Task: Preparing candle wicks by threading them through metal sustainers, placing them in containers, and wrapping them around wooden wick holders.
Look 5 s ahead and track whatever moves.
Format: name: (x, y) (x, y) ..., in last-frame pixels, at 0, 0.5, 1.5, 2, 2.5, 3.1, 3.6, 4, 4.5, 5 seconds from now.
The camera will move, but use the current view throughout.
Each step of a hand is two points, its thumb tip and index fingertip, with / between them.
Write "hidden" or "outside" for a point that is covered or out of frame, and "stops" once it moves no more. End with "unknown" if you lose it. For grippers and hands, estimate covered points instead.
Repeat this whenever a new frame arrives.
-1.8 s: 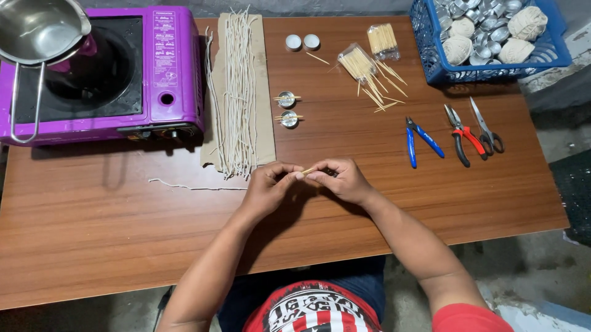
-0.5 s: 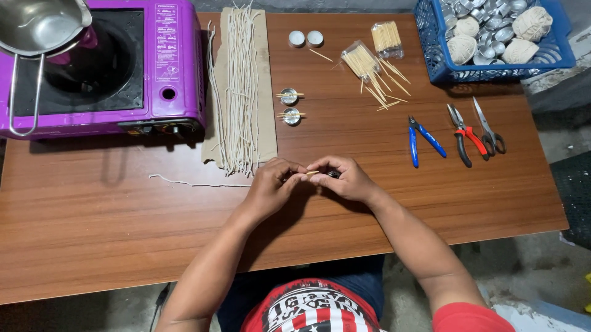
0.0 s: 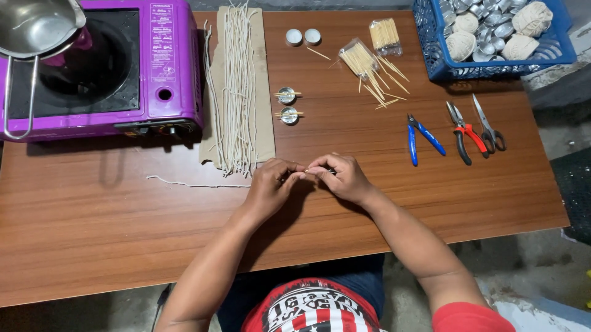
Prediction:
toothpick pair wick holder: (305, 172) (302, 172) (304, 177) (307, 187) (301, 178) (301, 169) (305, 183) (307, 190) (302, 184) (299, 169)
left hand: (304, 174)/(302, 171) (304, 178)/(299, 168) (299, 181)/(303, 182) (301, 183)/(302, 187) (297, 182)/(296, 181) (293, 170)/(297, 173) (300, 181)/(302, 185) (299, 190)/(298, 189) (296, 187)/(295, 186) (292, 174)/(291, 173)
right hand: (310, 168)/(309, 167) (310, 169)/(311, 168) (308, 175)/(307, 174) (307, 182)/(306, 181) (306, 180)/(307, 177) (302, 177)/(300, 176) (307, 181)/(304, 183) (307, 184)/(313, 187) (304, 181)/(312, 183) (300, 178)/(300, 176)

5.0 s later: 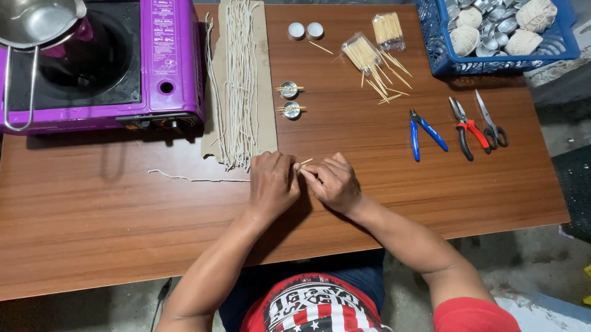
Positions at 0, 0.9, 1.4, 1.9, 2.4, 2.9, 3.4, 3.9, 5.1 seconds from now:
toothpick pair wick holder: (302, 163) (304, 164) (307, 180) (304, 182) (303, 168) (303, 167) stops
left hand: (295, 168)/(293, 167) (296, 166)/(302, 168) (297, 179)/(301, 182) (295, 189)/(295, 187) (294, 169)/(296, 171) (297, 169)/(302, 170) (296, 169)/(301, 170) (297, 169)/(303, 172) (300, 169)/(300, 165)
right hand: (303, 172)/(302, 170) (303, 171)/(302, 171) (306, 178)/(306, 178) (305, 179)/(308, 177) (306, 177)/(304, 172) (305, 174)/(306, 173) (307, 173)/(306, 172) (312, 165)/(311, 171) (314, 159)/(312, 165)

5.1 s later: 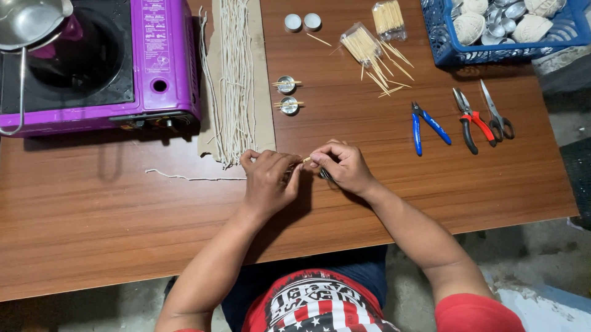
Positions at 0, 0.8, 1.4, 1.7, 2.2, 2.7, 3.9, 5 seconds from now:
toothpick pair wick holder: (306, 160) (304, 165) (306, 170) (305, 170) (305, 170) (302, 159) (296, 147) (297, 147)
small coil of thin wire: (325, 174) (323, 178) (324, 180) (324, 181) (324, 180) (327, 165) (321, 143) (321, 142)
blue-handled wire cutters: (424, 123) (424, 123) (424, 123) (424, 123) (424, 123) (420, 117) (335, 173) (320, 173)
left hand: (299, 165)/(299, 161) (298, 169)/(299, 166) (303, 175)/(303, 175) (302, 172)/(302, 174) (301, 173)/(303, 174) (295, 165)/(299, 166) (295, 153)/(297, 154) (297, 152)/(298, 152)
right hand: (313, 155)/(312, 161) (309, 160)/(308, 165) (308, 166)/(308, 168) (307, 167)/(307, 169) (308, 168)/(307, 168) (403, 122)/(424, 100) (346, 168)/(322, 170) (325, 169)/(310, 173)

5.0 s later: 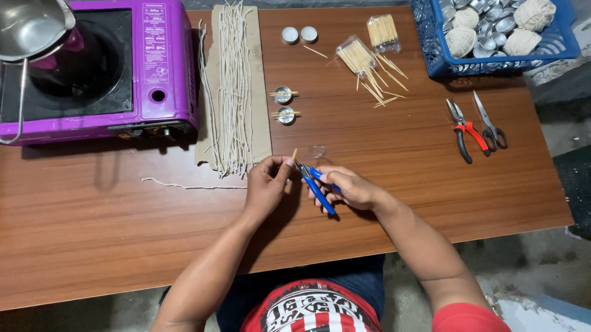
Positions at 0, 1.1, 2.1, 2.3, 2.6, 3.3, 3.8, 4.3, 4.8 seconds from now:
toothpick pair wick holder: (294, 157) (294, 156) (295, 158) (295, 158) (295, 160) (307, 173) stops
small coil of thin wire: (318, 151) (315, 160) (315, 160) (313, 162) (326, 158) (356, 148) stops
blue-handled wire cutters: (316, 183) (325, 187) (396, 142) (411, 132) stops
left hand: (293, 162)/(295, 161) (293, 161)/(295, 160) (294, 165)/(296, 166) (293, 164)/(296, 166) (291, 164)/(295, 166) (304, 176)/(304, 176) (302, 184)/(305, 179) (301, 178)/(302, 173) (302, 176)/(301, 174)
right hand: (322, 178)/(306, 183) (331, 182)/(315, 186) (385, 135)/(403, 110) (320, 165)/(312, 154) (328, 161)/(326, 156) (312, 171)/(310, 170) stops

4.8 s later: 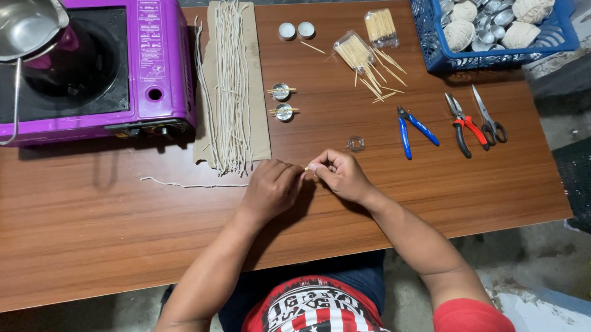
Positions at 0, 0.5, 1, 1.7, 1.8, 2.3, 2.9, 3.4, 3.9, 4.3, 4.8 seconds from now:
toothpick pair wick holder: (307, 169) (307, 168) (306, 167) (306, 169) (305, 170) (305, 165) (305, 166) (307, 168) (301, 160) (296, 156) (292, 153)
left hand: (301, 172)/(300, 171) (302, 171)/(299, 171) (298, 168)/(303, 170) (299, 171)/(303, 171) (300, 171)/(303, 171) (298, 171)/(301, 169) (297, 169)/(298, 165) (298, 175)/(299, 171) (293, 167)/(293, 165) (294, 165)/(294, 164) (286, 159)/(287, 162)
right hand: (313, 167)/(310, 166) (312, 166)/(310, 166) (314, 165)/(312, 163) (311, 168)/(309, 165) (311, 168)/(309, 166) (316, 164)/(313, 162) (316, 168)/(312, 164) (318, 165)/(314, 165) (387, 115)/(390, 110) (447, 126)/(474, 119) (453, 122)/(454, 137)

